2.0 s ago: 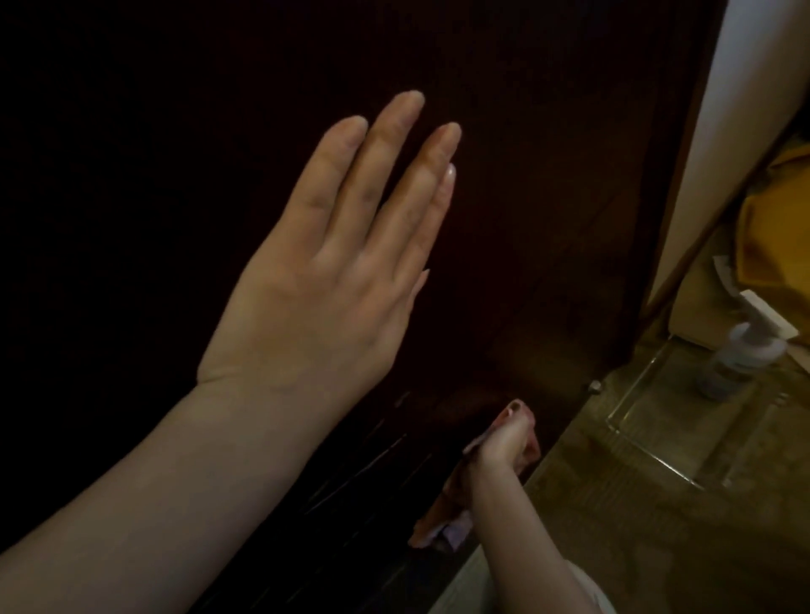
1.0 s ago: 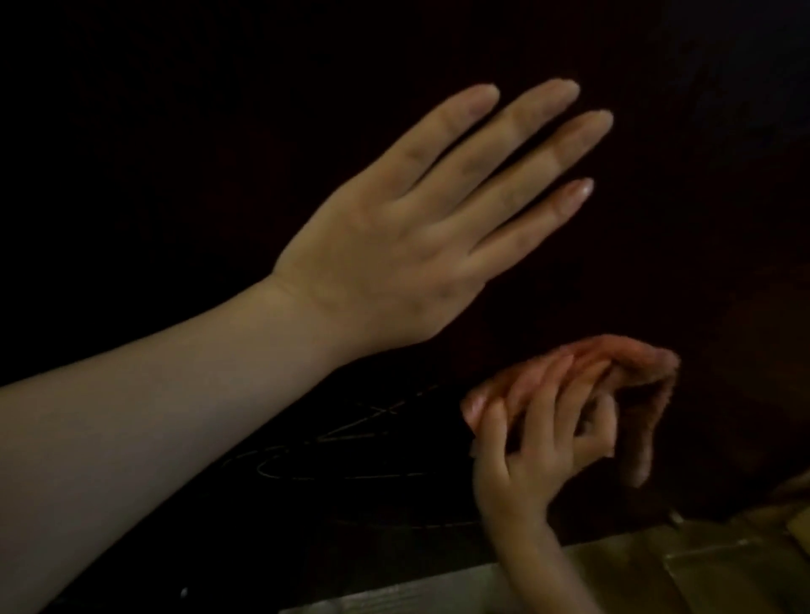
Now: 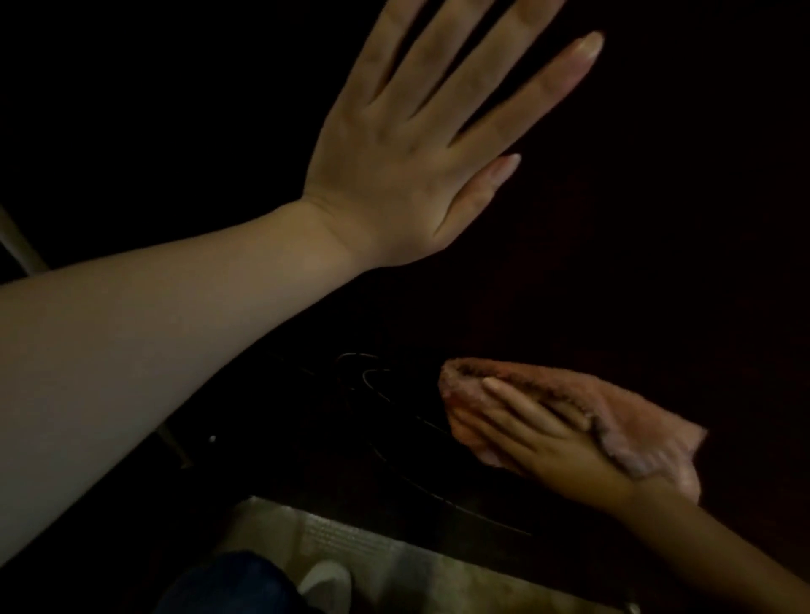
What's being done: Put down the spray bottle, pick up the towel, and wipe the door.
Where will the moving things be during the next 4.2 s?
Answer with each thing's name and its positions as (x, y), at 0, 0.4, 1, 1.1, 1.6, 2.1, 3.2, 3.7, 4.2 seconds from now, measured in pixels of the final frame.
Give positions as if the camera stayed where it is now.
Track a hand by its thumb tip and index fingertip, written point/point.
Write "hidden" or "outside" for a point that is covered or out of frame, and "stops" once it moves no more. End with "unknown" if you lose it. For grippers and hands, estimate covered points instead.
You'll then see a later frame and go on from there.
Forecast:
pink towel: (576, 418) (614, 323) (606, 322) (597, 322) (475, 340) (415, 379) (375, 350) (420, 360) (470, 372)
left hand: (514, 128)/(557, 28) (510, 142)/(579, 27) (504, 134)/(564, 33) (500, 130)/(563, 30) (336, 227)/(360, 153) (318, 240)/(333, 174) (264, 222)/(307, 190) (271, 229)/(307, 198) (363, 282)/(322, 205)
right hand: (509, 425)/(469, 388) (501, 350)/(521, 280) (506, 360)/(489, 306) (491, 356)/(479, 294) (405, 365)/(396, 309) (365, 391)/(335, 359) (306, 378)/(284, 336) unknown

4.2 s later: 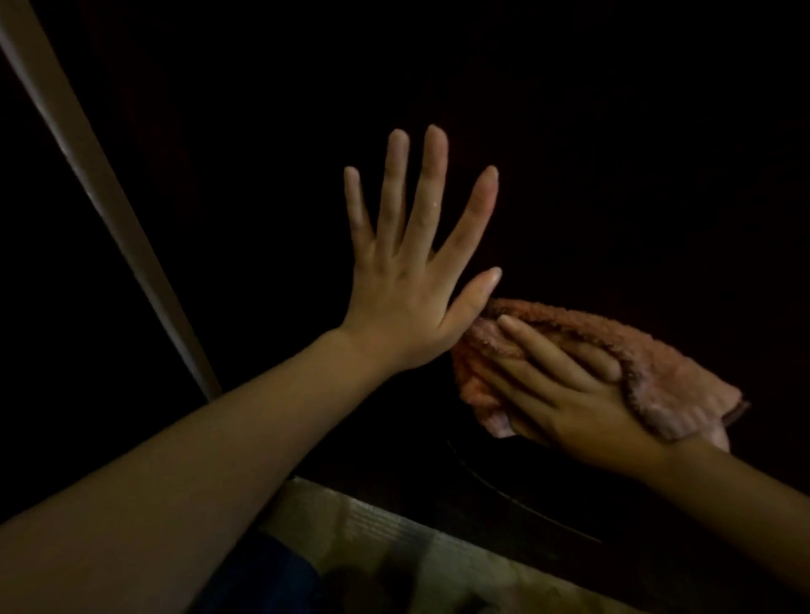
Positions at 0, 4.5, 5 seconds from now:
left hand: (493, 259)/(484, 163) (604, 391)/(692, 385) (609, 405)/(699, 393)

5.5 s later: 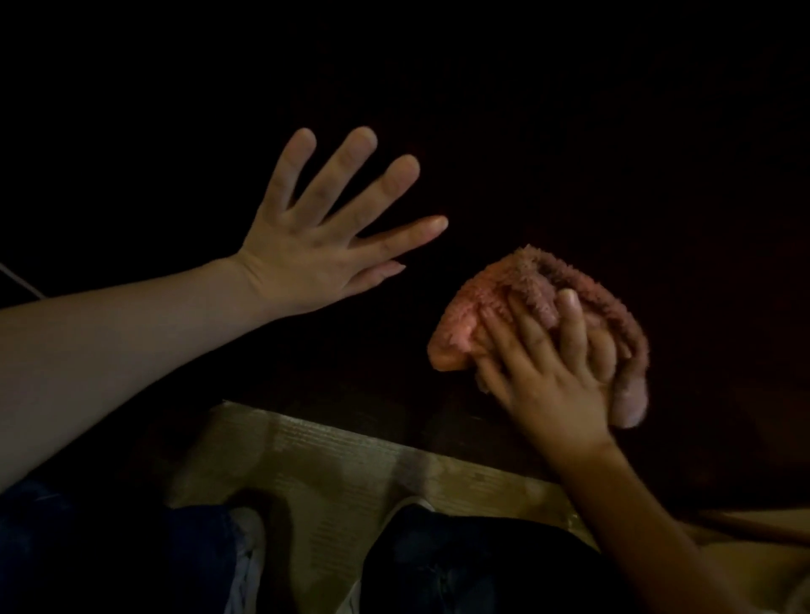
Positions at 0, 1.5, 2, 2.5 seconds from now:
pink towel: (542, 317) hidden hidden outside
left hand: (396, 251)/(436, 204) (408, 281)/(454, 242) (419, 292)/(463, 237) (500, 227)/(579, 178)

